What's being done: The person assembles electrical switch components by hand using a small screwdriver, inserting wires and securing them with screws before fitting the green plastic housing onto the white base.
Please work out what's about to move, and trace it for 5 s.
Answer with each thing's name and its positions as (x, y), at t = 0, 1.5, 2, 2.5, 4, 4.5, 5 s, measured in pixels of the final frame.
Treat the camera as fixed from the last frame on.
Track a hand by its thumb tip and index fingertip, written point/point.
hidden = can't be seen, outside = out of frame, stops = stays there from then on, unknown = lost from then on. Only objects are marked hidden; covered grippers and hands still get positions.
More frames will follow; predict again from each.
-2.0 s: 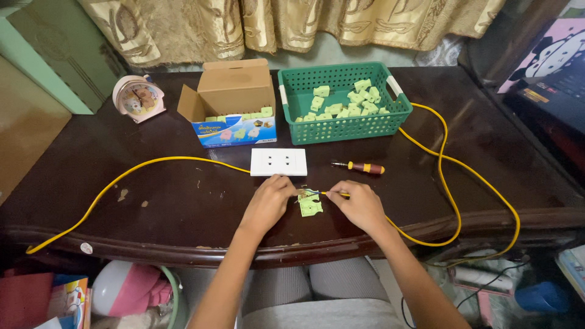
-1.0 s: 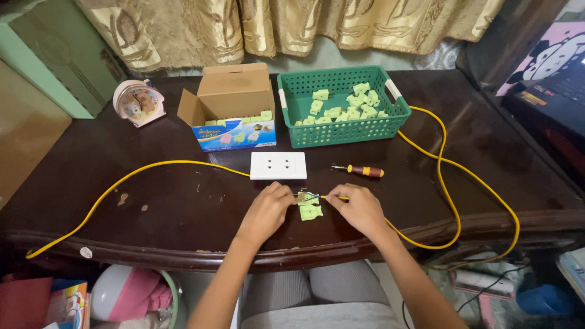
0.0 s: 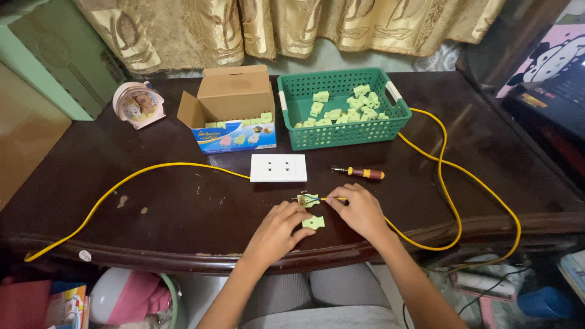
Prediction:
green plug body with metal prongs: (308, 200) (311, 202) (308, 202) (312, 203) (322, 185) (318, 183) (317, 177)
green plug cover: (314, 222) (312, 200) (308, 200) (313, 201) (323, 184) (319, 182) (318, 176)
left hand: (313, 232)/(312, 219) (307, 207)/(307, 202) (308, 207)/(309, 195) (307, 208)/(307, 201) (309, 199)/(303, 199) (317, 189)/(313, 189) (315, 193)/(317, 179)
right hand: (330, 200)/(329, 200) (317, 206)/(310, 197) (318, 200)/(312, 196) (318, 209)/(312, 198) (324, 191)/(325, 189) (323, 190)/(319, 186) (323, 186)/(317, 185)

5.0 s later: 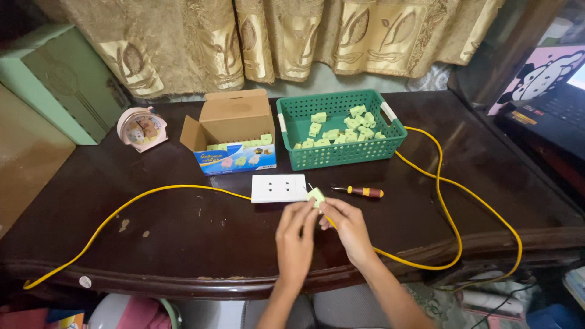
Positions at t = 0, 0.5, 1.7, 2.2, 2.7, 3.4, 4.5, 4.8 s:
green plug body with metal prongs: (315, 196) (298, 198) (299, 199) (295, 200) (289, 196) (292, 198) stops
green plug cover: (316, 196) (298, 198) (299, 199) (295, 200) (289, 196) (292, 198) stops
red and yellow screwdriver: (361, 191) (361, 191) (361, 191) (361, 191) (346, 195) (320, 206) (320, 203) (320, 208)
left hand: (314, 213)/(315, 199) (300, 204)/(296, 198) (299, 207)/(299, 202) (291, 205)/(295, 201) (286, 202)/(288, 197) (290, 203)/(291, 197) (292, 209)/(291, 202) (294, 209)/(292, 202)
right hand: (322, 205)/(316, 205) (313, 214)/(305, 200) (305, 204)/(309, 204) (305, 211)/(299, 201) (342, 198)/(339, 192) (309, 205)/(313, 206) (308, 202)/(316, 207) (303, 223)/(315, 202)

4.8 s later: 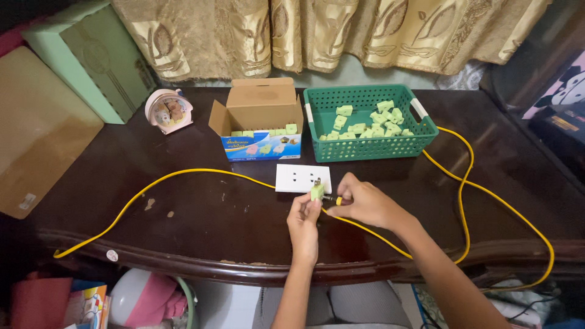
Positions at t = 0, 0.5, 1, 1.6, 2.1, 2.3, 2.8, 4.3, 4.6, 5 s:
green plug body with metal prongs: (317, 192) (318, 193) (319, 193) (319, 193) (320, 194) (320, 194) (320, 193) (314, 191) (314, 193) (327, 167)
green plug cover: (317, 193) (318, 194) (319, 194) (319, 194) (320, 195) (320, 195) (320, 194) (314, 192) (314, 194) (328, 167)
red and yellow screwdriver: (347, 202) (348, 201) (351, 202) (350, 200) (351, 203) (352, 200) (350, 203) (354, 202) (383, 183) (385, 186)
left hand: (317, 201)/(315, 194) (318, 200)/(317, 193) (319, 201)/(316, 194) (320, 201)/(318, 194) (321, 201)/(319, 194) (321, 202)/(320, 195) (319, 202)/(320, 194) (314, 202)/(308, 190) (322, 197)/(313, 185) (339, 174)/(322, 152)
right hand: (328, 216)/(340, 196) (336, 195)/(336, 194) (340, 191)/(339, 198) (340, 196)/(342, 202) (337, 210)/(346, 207) (341, 195)/(346, 208) (338, 202)/(344, 208) (344, 197)/(346, 206) (368, 184)/(375, 178) (342, 188)/(324, 189)

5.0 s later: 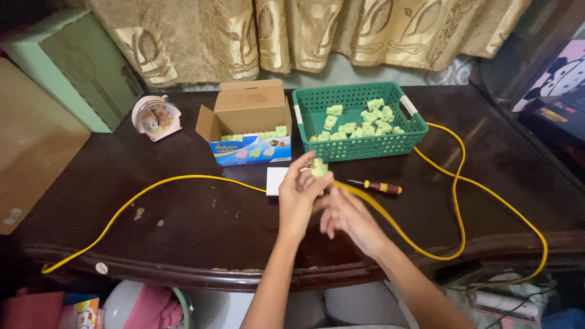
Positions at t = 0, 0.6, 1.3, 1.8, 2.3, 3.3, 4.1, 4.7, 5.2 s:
green plug body with metal prongs: (318, 168) (308, 172) stops
green plug cover: (319, 168) (308, 172) stops
yellow cable: (456, 176) (443, 168) stops
left hand: (330, 175)/(313, 153) (312, 194)/(268, 166) (309, 194)/(268, 169) stops
right hand: (334, 189)/(317, 190) (309, 168)/(310, 159) (299, 181)/(307, 168) stops

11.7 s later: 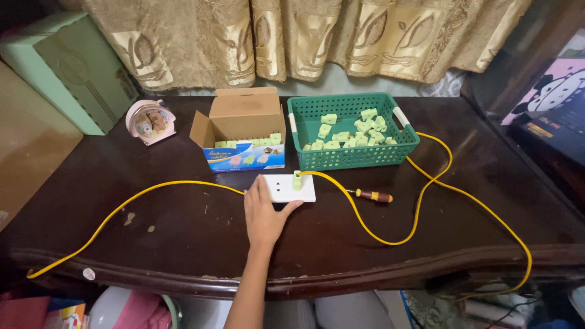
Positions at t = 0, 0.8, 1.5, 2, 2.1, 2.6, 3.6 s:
right hand: (369, 328)/(364, 324) (319, 262)/(313, 254) (290, 187)/(298, 171) (290, 187)/(298, 177) stops

